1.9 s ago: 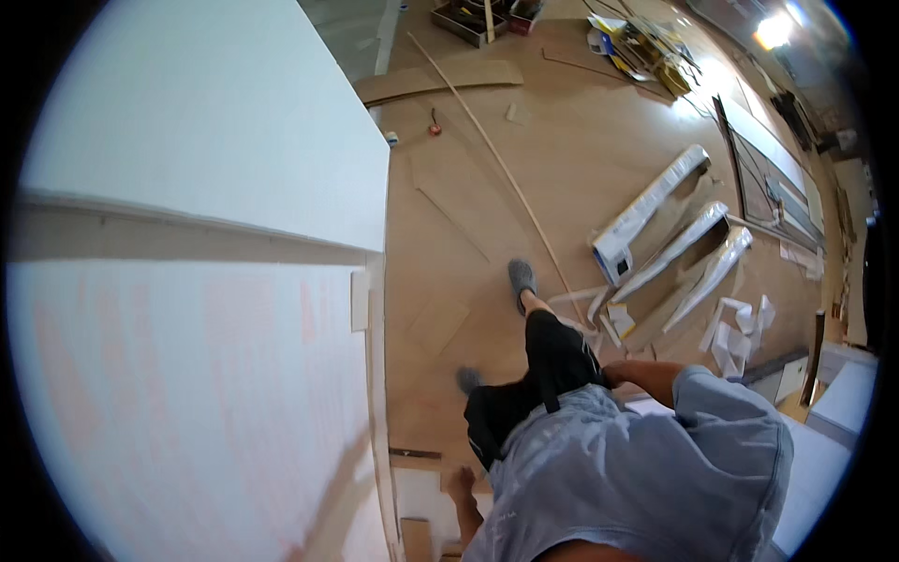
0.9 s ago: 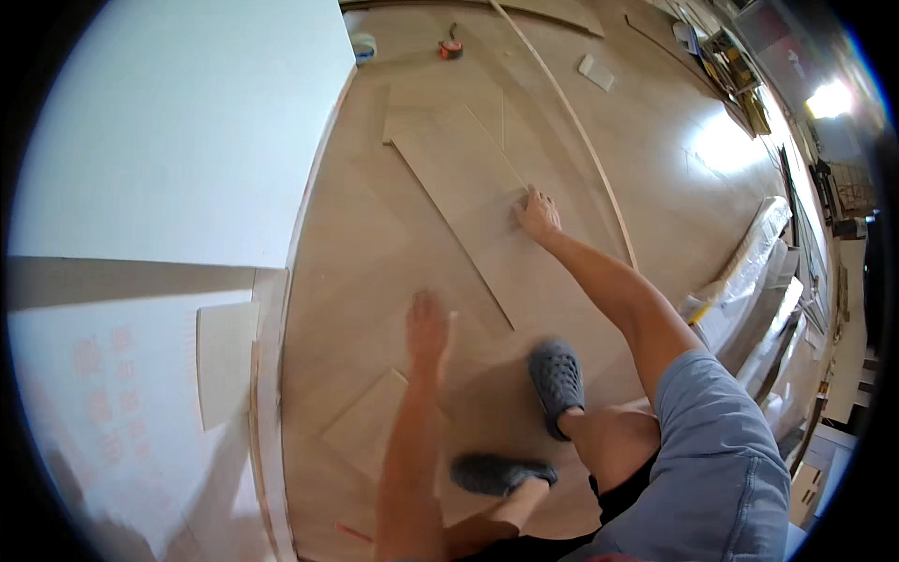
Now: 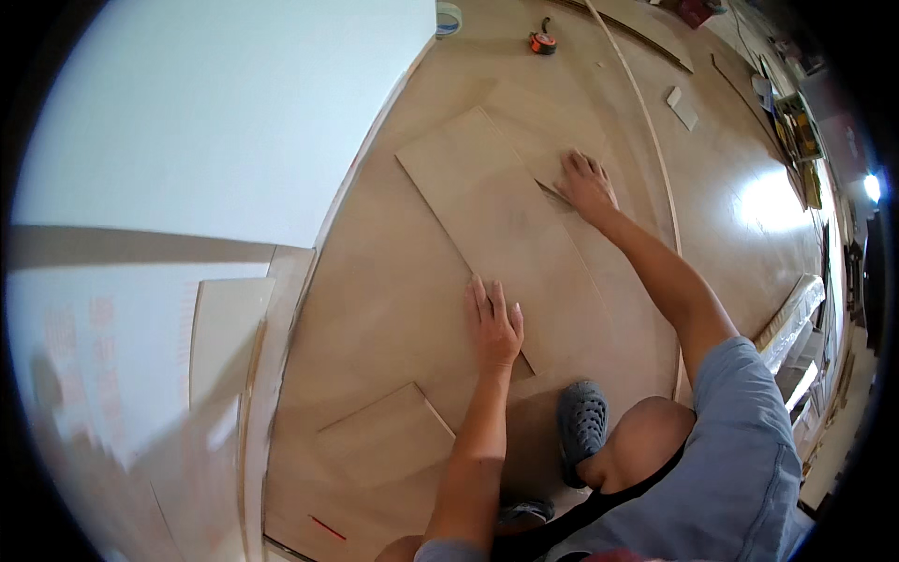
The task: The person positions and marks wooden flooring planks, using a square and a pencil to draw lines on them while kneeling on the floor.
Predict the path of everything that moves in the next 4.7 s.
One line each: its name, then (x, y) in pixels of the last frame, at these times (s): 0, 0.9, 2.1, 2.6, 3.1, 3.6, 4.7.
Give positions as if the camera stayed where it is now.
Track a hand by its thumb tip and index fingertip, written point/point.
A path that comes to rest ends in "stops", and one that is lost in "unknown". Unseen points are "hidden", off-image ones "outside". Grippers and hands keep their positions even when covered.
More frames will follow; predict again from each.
long wooden flooring plank: (503, 239) (533, 268) outside outside outside outside outside
short wooden plank offcuts: (541, 140) hidden hidden hidden hidden hidden outside
red pencil: (327, 527) (327, 527) (327, 527) (327, 527) (334, 523) outside (309, 540)
left hand: (516, 305)/(497, 280) (529, 301)/(492, 279) outside outside outside outside outside
right hand: (563, 184)/(568, 155) (576, 244)/(572, 233) (471, 404)/(466, 401) (344, 476)/(341, 468) (340, 488)/(330, 488) (313, 537)/(311, 534) (320, 509)/(314, 509)

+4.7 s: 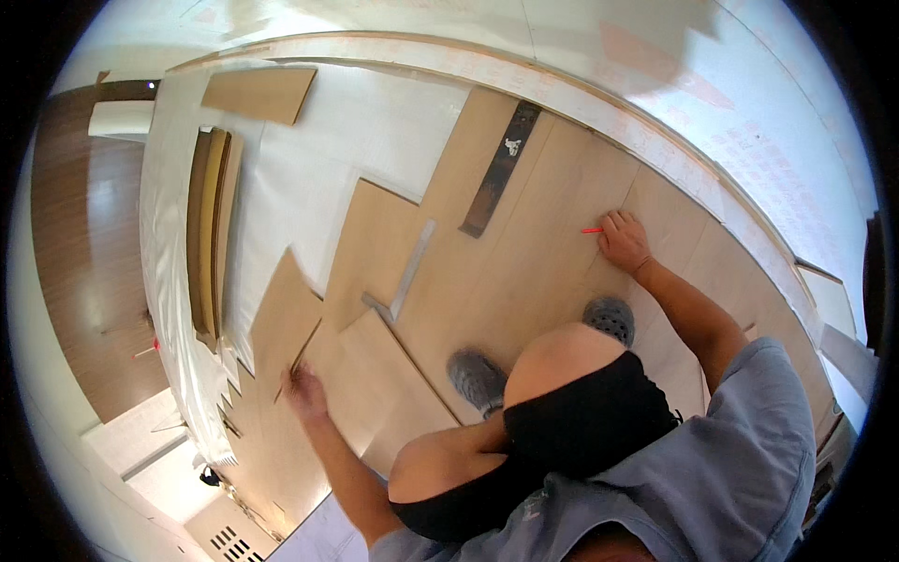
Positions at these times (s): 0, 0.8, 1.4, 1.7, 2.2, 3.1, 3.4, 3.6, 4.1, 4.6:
short wooden plank offcuts: (285, 320) (399, 200) (421, 146) (430, 134) (431, 128) (410, 138) (386, 132) (372, 123) (358, 123) (399, 134)
short wooden plank piece: (729, 374) (729, 374) (729, 374) (729, 374) (729, 374) (729, 374) (729, 374) (729, 374) (702, 336) (686, 315)
red pencil: (596, 230) (597, 231) (596, 231) (599, 232) (604, 233) (592, 233) (588, 239) (675, 296) (696, 346) (677, 280)
left hand: (291, 365)/(295, 358) (388, 216)/(362, 216) (403, 167)/(373, 172) (414, 157)/(384, 156) (388, 165)/(377, 159) (371, 168)/(378, 179) (368, 167)/(369, 177) (353, 154)/(358, 171) (347, 168)/(354, 171) (368, 177)/(366, 168)
right hand: (607, 233)/(608, 225) (614, 241)/(612, 229) (616, 245)/(614, 233) (618, 246)/(616, 232) (623, 244)/(621, 231) (598, 247)/(601, 237) (588, 254)/(595, 242) (667, 303)/(675, 297) (685, 355)/(700, 355) (731, 371)/(737, 369)

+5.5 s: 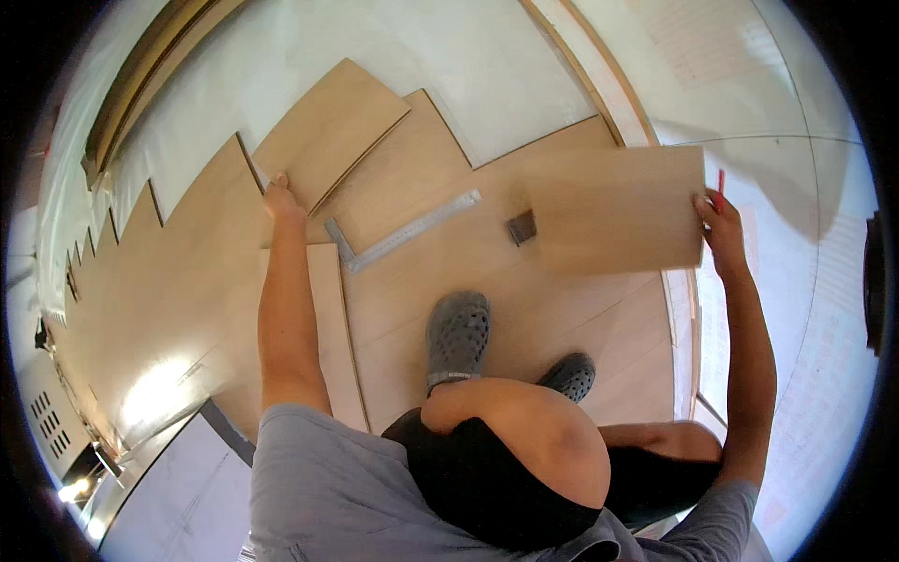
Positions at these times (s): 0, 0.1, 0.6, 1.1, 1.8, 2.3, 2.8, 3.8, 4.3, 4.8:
short wooden plank offcuts: (330, 133) (335, 134) (333, 143) (333, 143) (333, 143) (333, 143) (333, 143) (340, 151) (469, 185) (617, 245)
short wooden plank piece: (615, 211) (579, 172) (507, 105) (514, 87) (520, 90) (520, 88) (429, 85) (319, 128) (472, 185) (662, 294)
red pencil: (721, 188) (683, 140) (588, 74) (555, 162) (627, 275) (616, 358) (628, 326) (625, 310) (600, 314) (608, 409)
left hand: (283, 174)/(280, 172) (292, 176)/(281, 178) (480, 181)/(455, 141) (492, 155)/(479, 121) (465, 138)/(459, 121) (492, 118)/(477, 118) (395, 120)/(393, 129) (276, 170)/(272, 165) (386, 96)/(381, 87) (615, 193)/(607, 197)
right hand: (699, 198)/(692, 192) (662, 152)/(656, 149) (571, 87)/(577, 86) (562, 168)/(564, 147) (644, 274)/(636, 257) (622, 364)/(618, 349) (624, 332)/(622, 320) (623, 318)/(621, 315) (598, 337)/(594, 336) (596, 424)/(589, 416)

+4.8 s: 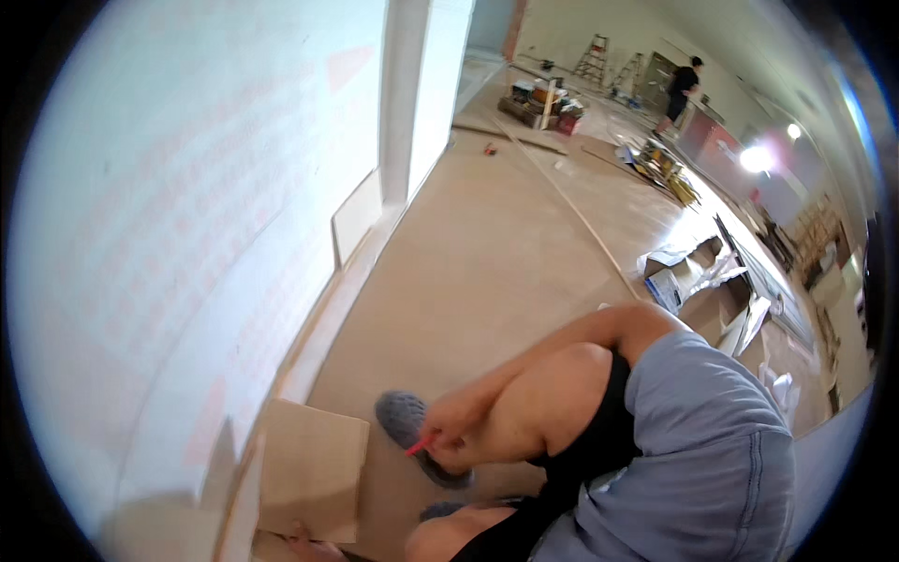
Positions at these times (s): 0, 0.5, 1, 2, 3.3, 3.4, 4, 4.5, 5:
short wooden plank offcuts: (316, 473) (407, 391) (453, 366) (453, 366) (453, 366) (453, 366) hidden hidden hidden
short wooden plank piece: (312, 471) (403, 384) (431, 357) (440, 338) (466, 283) stops
red pencil: (420, 445) (502, 412) (479, 411) (404, 411) (467, 411) (468, 411) (478, 384) (486, 363) (456, 507)
left hand: (295, 530)/(301, 525) (381, 432)/(375, 427) (395, 437)/(403, 448) (387, 509)/(377, 509) (481, 104)/(466, 111) (457, 122)/(444, 127) outside/(461, 550) outside outside
right hand: (439, 447)/(439, 451) (509, 419)/(509, 426) (489, 415)/(494, 422) (422, 405)/(413, 399) (474, 407)/(475, 401) (475, 404)/(475, 398) (428, 391)/(428, 384) (500, 370)/(503, 364) (489, 505)/(496, 502)

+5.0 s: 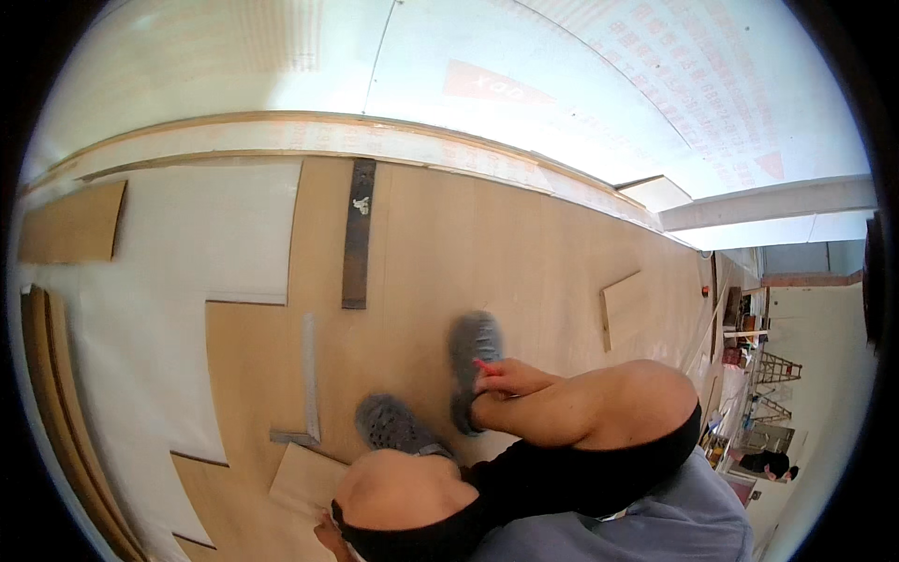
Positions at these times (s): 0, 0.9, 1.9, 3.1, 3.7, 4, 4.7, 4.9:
long wooden flooring plank: (309, 485) (357, 476) (177, 430) (263, 282) (247, 291) (246, 294) (254, 293) (254, 295)
red pencil: (482, 367) (395, 378) (350, 366) (310, 207) (310, 264) (299, 284) (297, 273) (298, 274)
left hand: (331, 508)/(333, 518) (354, 513)/(359, 517) (208, 522)/(202, 519) (278, 399)/(278, 405) (266, 392)/(269, 413) (262, 396)/(268, 414) (252, 392)/(262, 415) (252, 392)/(261, 415)
right hand: (502, 399)/(502, 405) (394, 389)/(393, 382) (341, 379)/(332, 369) (305, 211)/(322, 217) (290, 268)/(306, 281) (294, 298)/(296, 292) stops

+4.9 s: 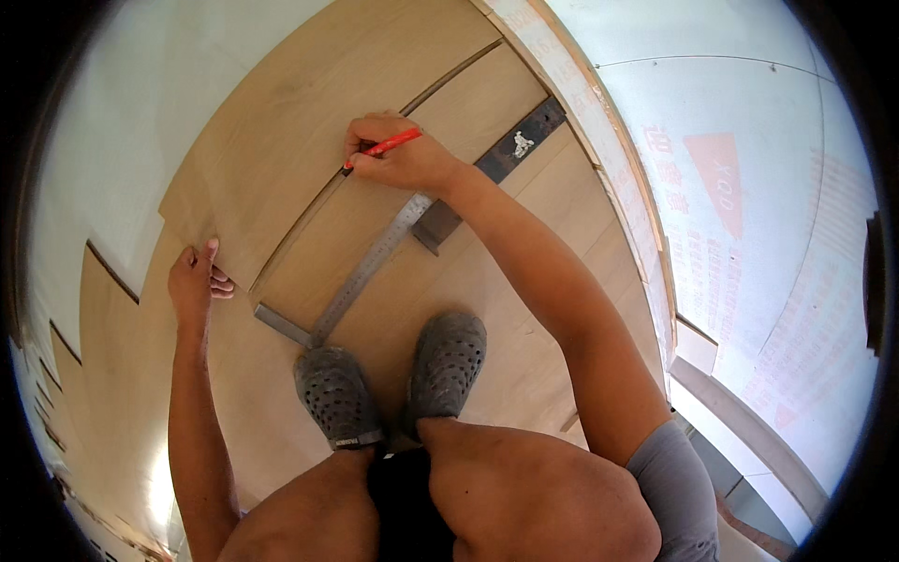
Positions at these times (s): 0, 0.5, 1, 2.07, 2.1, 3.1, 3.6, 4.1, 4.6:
long wooden flooring plank: (309, 126) (310, 127) (305, 132) (317, 100) stops
red pencil: (385, 146) (387, 140) (386, 136) (446, 276) (450, 273) (445, 290) (416, 232) (350, 151) (399, 191)
metal try square: (361, 278) (361, 278) (361, 278) (342, 278) (337, 275) (273, 135) (273, 120) (253, 105) (267, 122)
left hand: (214, 236)/(207, 269) (214, 236)/(207, 269) (216, 238)/(209, 270) (271, 354)/(278, 331) (269, 354)/(276, 330) (322, 234)/(306, 184) (323, 224)/(314, 160) (327, 225)/(316, 165) (330, 224)/(314, 164)
right hand: (358, 159)/(363, 153) (359, 157)/(364, 154) (357, 154)/(362, 155) (411, 261)/(412, 253) (417, 258)/(417, 250) (413, 279)/(414, 273) (399, 223)/(390, 204) (324, 146)/(323, 136) (373, 183)/(374, 178)

